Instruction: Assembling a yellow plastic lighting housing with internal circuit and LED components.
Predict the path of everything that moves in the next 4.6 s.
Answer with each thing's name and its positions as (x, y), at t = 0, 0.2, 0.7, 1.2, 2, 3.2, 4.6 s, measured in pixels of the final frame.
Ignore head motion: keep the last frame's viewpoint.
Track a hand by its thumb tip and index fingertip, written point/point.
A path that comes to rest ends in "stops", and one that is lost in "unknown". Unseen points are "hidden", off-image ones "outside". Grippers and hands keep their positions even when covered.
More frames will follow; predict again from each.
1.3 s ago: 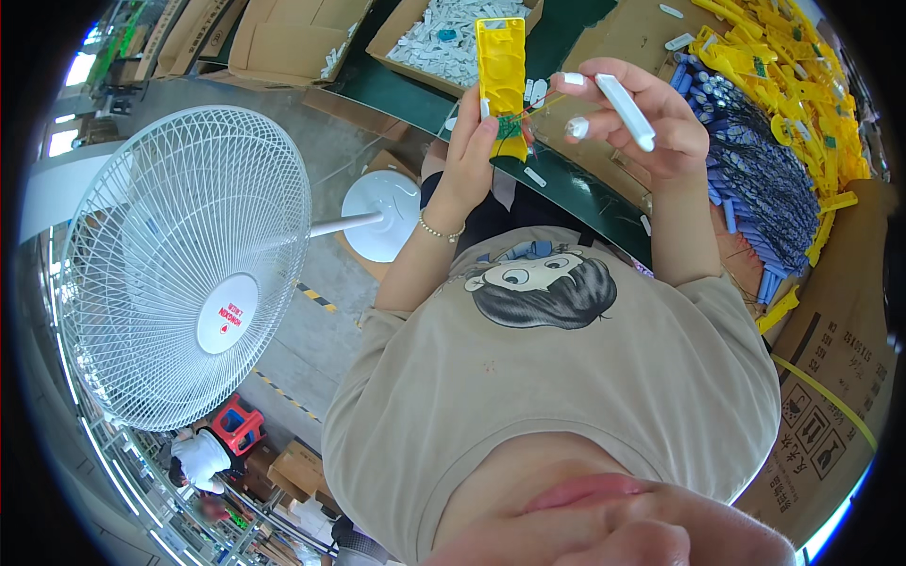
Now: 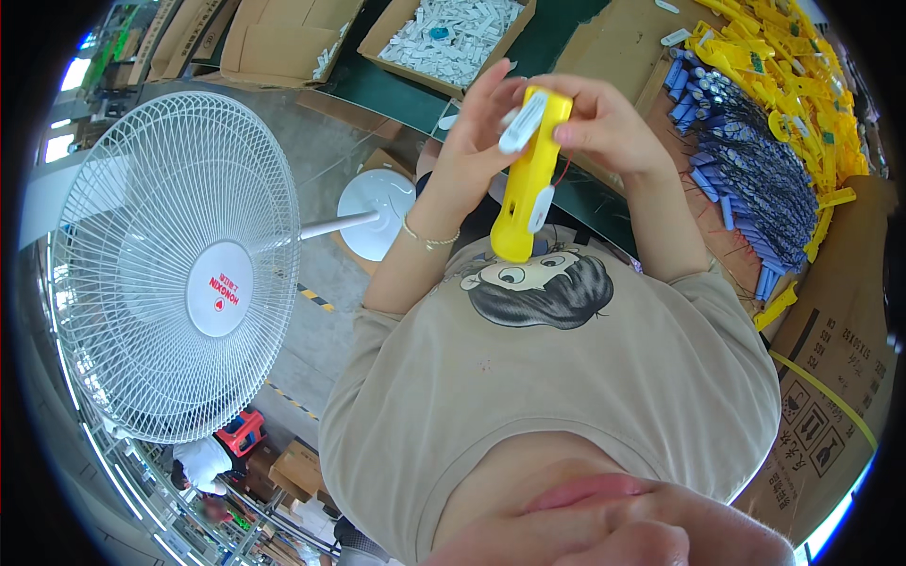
yellow plastic housing with circuit board: (529, 175) (520, 182) (512, 189) (497, 95) (515, 105) (494, 129) (370, 157)
long white plastic clip: (522, 123) (509, 136) (507, 133) hidden hidden hidden hidden
blue cylindrical battery with wires: hidden hidden hidden hidden hidden (493, 122) (365, 146)
left hand: (526, 151)/(517, 73) (500, 168)/(517, 70) (532, 170)/(518, 88) (506, 125)/(490, 79) (513, 126)/(506, 90) (523, 155)/(502, 108) (406, 155)/(401, 139)
right hand: (553, 134)/(518, 93) (540, 146)/(502, 110) (529, 144)/(494, 116) (524, 125)/(530, 122) (687, 59)/(691, 55) (518, 113)/(515, 99) (433, 39)/(430, 33)

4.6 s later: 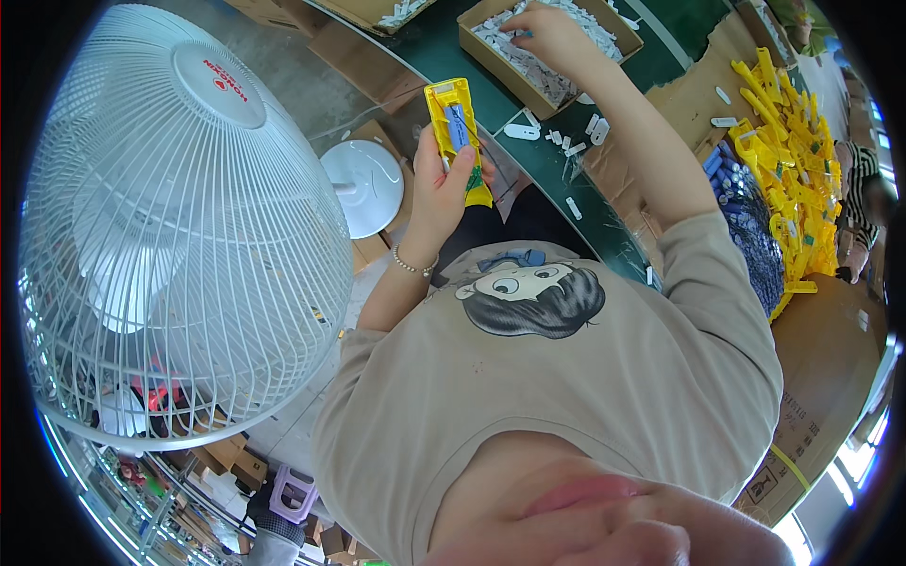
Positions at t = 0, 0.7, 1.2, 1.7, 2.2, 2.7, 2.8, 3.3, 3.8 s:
yellow plastic housing with circuit board: (459, 141) (520, 75) (562, 77) (603, 115) (599, 138) (609, 159) (614, 174) outside outside
blue cylindrical battery with wires: (457, 127) (516, 53) (556, 51) (606, 102) (608, 119) (622, 142) (631, 156) outside outside
small white plastic insert: hidden (553, 64) (581, 69) (603, 120) (616, 84) (605, 95) (621, 114) hidden hidden
left hand: (472, 149)/(466, 129) (539, 77)/(516, 45) (574, 72)/(551, 44) (605, 136)/(587, 90) (598, 138)/(588, 110) (602, 158)/(604, 136) (604, 171)/(611, 154) (574, 189)/(591, 166) (572, 184)/(587, 175)
right hand: (519, 38)/(517, 31) (561, 73)/(558, 56) (574, 94)/(578, 77) (609, 120)/(608, 132) (632, 94)/(619, 105) (623, 108)/(621, 107) (627, 119)/(619, 109) outside (733, 108)/(725, 97)

